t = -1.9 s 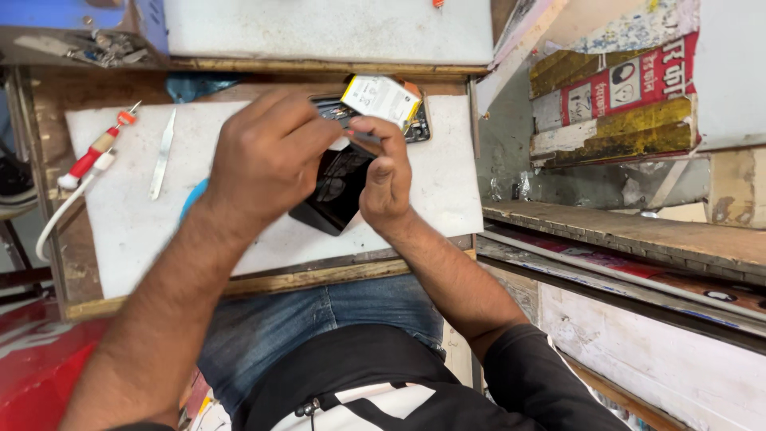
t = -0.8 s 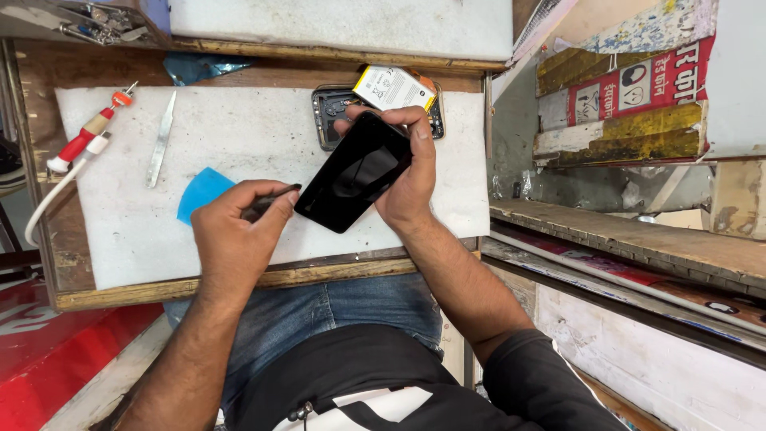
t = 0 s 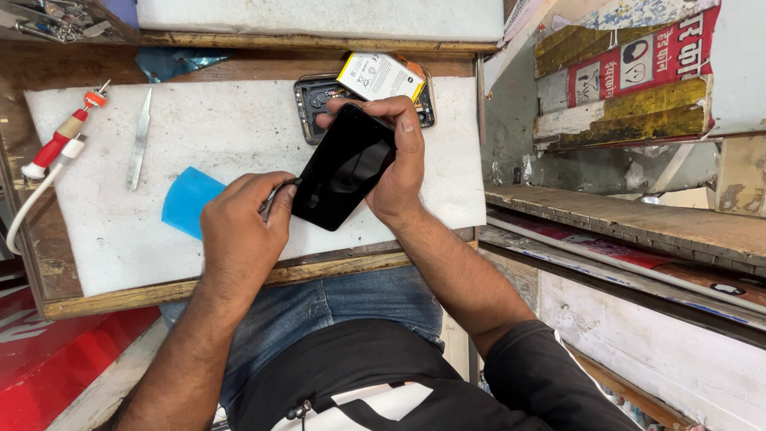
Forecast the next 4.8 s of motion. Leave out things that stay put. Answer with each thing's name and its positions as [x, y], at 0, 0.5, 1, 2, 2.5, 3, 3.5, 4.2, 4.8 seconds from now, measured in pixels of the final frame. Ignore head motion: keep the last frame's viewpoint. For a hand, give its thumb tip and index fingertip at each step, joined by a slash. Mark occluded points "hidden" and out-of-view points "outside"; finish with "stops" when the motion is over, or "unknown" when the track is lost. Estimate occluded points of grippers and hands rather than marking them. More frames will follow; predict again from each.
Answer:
black phone screen: [345, 168] [346, 167] [346, 168] [347, 169] [348, 169] [347, 172] [349, 171] [356, 168] [363, 166]
black and red pry card: [276, 195] [282, 199] [293, 204] [293, 199] [297, 195] [297, 202] [306, 195] [322, 164] [338, 150]
left hand: [291, 189]/[288, 178] [292, 189]/[283, 183] [299, 187]/[290, 186] [301, 183]/[295, 181] [302, 182]/[297, 181] [300, 187]/[293, 184] [309, 182]/[300, 175] [326, 150]/[317, 142] [339, 139]/[328, 130]
right hand: [404, 118]/[370, 112] [404, 123]/[369, 113] [407, 128]/[372, 118] [406, 129]/[373, 116] [403, 127]/[371, 116] [405, 130]/[375, 119] [403, 137]/[374, 124] [400, 137]/[370, 125] [397, 146]/[369, 130]

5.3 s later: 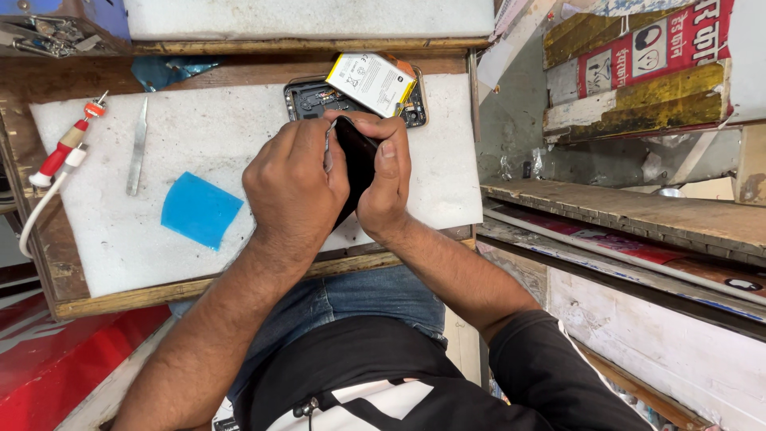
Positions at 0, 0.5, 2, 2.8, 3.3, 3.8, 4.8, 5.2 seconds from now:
black phone screen: [353, 169] [332, 176] [333, 171] [336, 174] [335, 173] [337, 174] [351, 171] [334, 177]
black and red pry card: [328, 150] [281, 206] [270, 202] [291, 202] [291, 203] [298, 202] [331, 150] [287, 202]
left hand: [330, 136]/[323, 128] [289, 194]/[284, 189] [283, 194]/[280, 185] [296, 205]/[283, 195] [291, 204]/[281, 191] [295, 200]/[285, 188] [319, 160]/[314, 141] [284, 204]/[281, 187]
right hand: [387, 145]/[359, 131] [384, 140]/[357, 128] [387, 122]/[360, 117] [387, 131]/[362, 120] [385, 130]/[359, 120] [386, 134]/[360, 122] stops

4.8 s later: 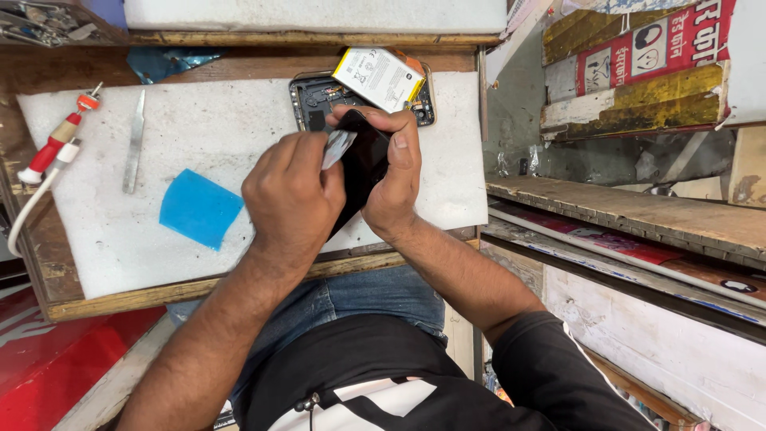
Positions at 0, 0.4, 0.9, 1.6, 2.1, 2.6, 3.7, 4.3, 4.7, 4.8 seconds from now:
black phone screen: [358, 171] [341, 177] [360, 180] [335, 202] [334, 201] [335, 203] [342, 203] [344, 201] [340, 205] [335, 204]
black and red pry card: [336, 148] [289, 201] [225, 200] [253, 191] [265, 187] [274, 200] hidden [313, 186] [291, 170] [287, 167]
left hand: [324, 158]/[319, 140] [286, 203]/[283, 186] [250, 204]/[260, 200] [263, 197]/[255, 171] [272, 192]/[270, 187] [275, 194]/[276, 177] [306, 188]/[299, 183] [309, 190]/[304, 187] [305, 174]/[301, 168] [298, 172]/[288, 160]
right hand: [399, 139]/[369, 126] [397, 137]/[370, 125] [427, 147]/[411, 121] [397, 160]/[380, 141] [401, 157]/[378, 142] stops

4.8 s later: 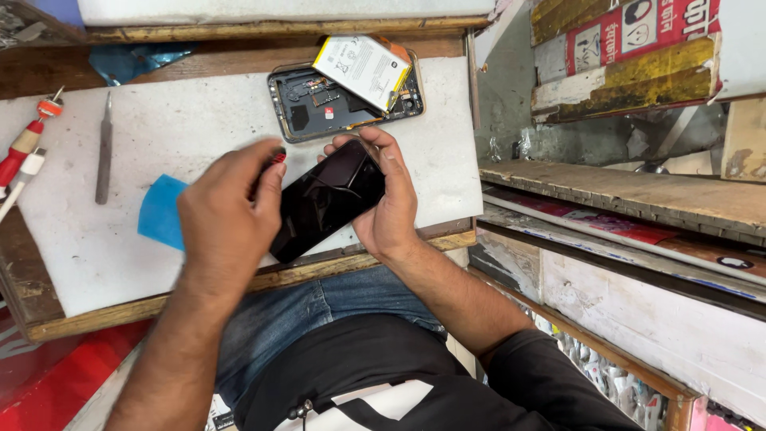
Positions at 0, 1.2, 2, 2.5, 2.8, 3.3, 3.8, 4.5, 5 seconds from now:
black phone screen: [326, 200] [340, 194] [352, 189] [323, 200] [327, 201] [343, 193] [342, 194] [351, 190] [327, 199]
black and red pry card: [272, 164] [321, 171] [348, 154] [273, 181] [289, 177] [323, 186] [324, 179] [335, 170] [284, 216]
left hand: [283, 169]/[272, 156] [308, 174]/[313, 166] [336, 150]/[337, 154] [293, 177]/[281, 171] [308, 173]/[304, 161] [317, 180]/[310, 172] [328, 181]/[313, 166] [333, 167]/[322, 163] [278, 213]/[274, 200]

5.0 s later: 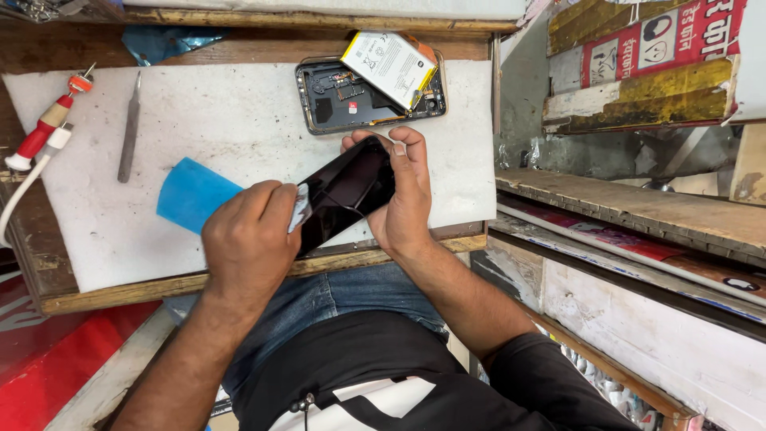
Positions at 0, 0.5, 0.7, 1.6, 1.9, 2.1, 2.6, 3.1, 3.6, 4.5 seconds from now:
black phone screen: [342, 194] [339, 194] [335, 194] [344, 195] [350, 193] [337, 194] [318, 199] [318, 193] [318, 199] [328, 178]
black and red pry card: [299, 207] [277, 216] [272, 219] [300, 200] [323, 186] [254, 178] [159, 187] [274, 222] [126, 177] [220, 172]
left hand: [293, 204]/[291, 191] [274, 213]/[268, 204] [272, 215]/[266, 202] [302, 202]/[297, 185] [314, 192]/[315, 169] [267, 178]/[259, 155] [186, 183]/[190, 172] [286, 218]/[284, 206] [149, 181]/[115, 168] [235, 169]/[234, 160]
right hand: [400, 144]/[391, 134] [407, 142]/[387, 133] [404, 143]/[386, 135] [400, 146]/[385, 139] [400, 147]/[387, 139] [405, 144]/[398, 134] [385, 164]/[382, 148] [365, 199]/[362, 203] [370, 222]/[361, 161] [384, 152]/[379, 106]

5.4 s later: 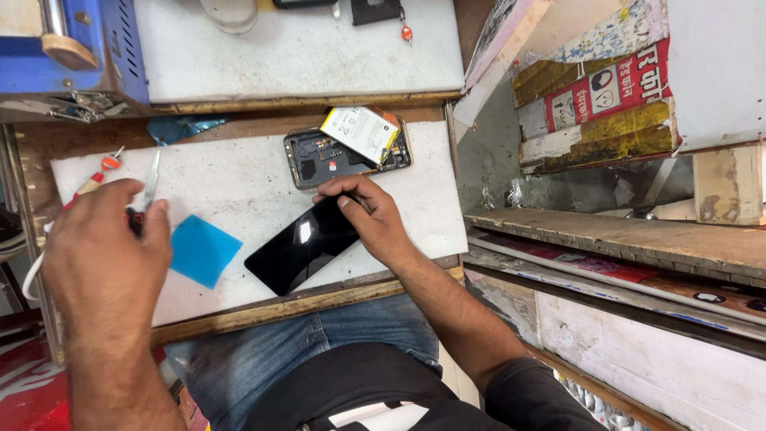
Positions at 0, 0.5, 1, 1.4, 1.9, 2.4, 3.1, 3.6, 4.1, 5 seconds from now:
black phone screen: [305, 244] [304, 247] [302, 249] [307, 250] [314, 250] [323, 245] [326, 248] [309, 253] [316, 246] [320, 246]
black and red pry card: [135, 221] [134, 228] [132, 234] stops
blue plastic card: [202, 250] [202, 250] [202, 250] [202, 250] [202, 250] [202, 250] [202, 250] [202, 250] [206, 257] [273, 252]
clear spray bottle: [230, 11] [230, 11] [206, 43] [250, 320] [269, 292] [285, 274] [287, 214] [188, 167] stops
left hand: [162, 210]/[133, 196] [181, 177]/[156, 155] [255, 49]/outside [279, 321]/[235, 270] [289, 293]/[263, 248] [306, 279]/[286, 232] [315, 228]/[284, 168] [88, 215]/[49, 192] [215, 254]/[186, 245] [281, 251]/[274, 244]
right hand: [341, 201]/[327, 191] [337, 207]/[324, 196] [340, 200]/[325, 192] [346, 199]/[329, 194] [345, 196]/[330, 198] [342, 198]/[327, 201] [346, 199]/[326, 191] [348, 220]/[330, 188] [348, 228]/[350, 182] [345, 226]/[345, 183]

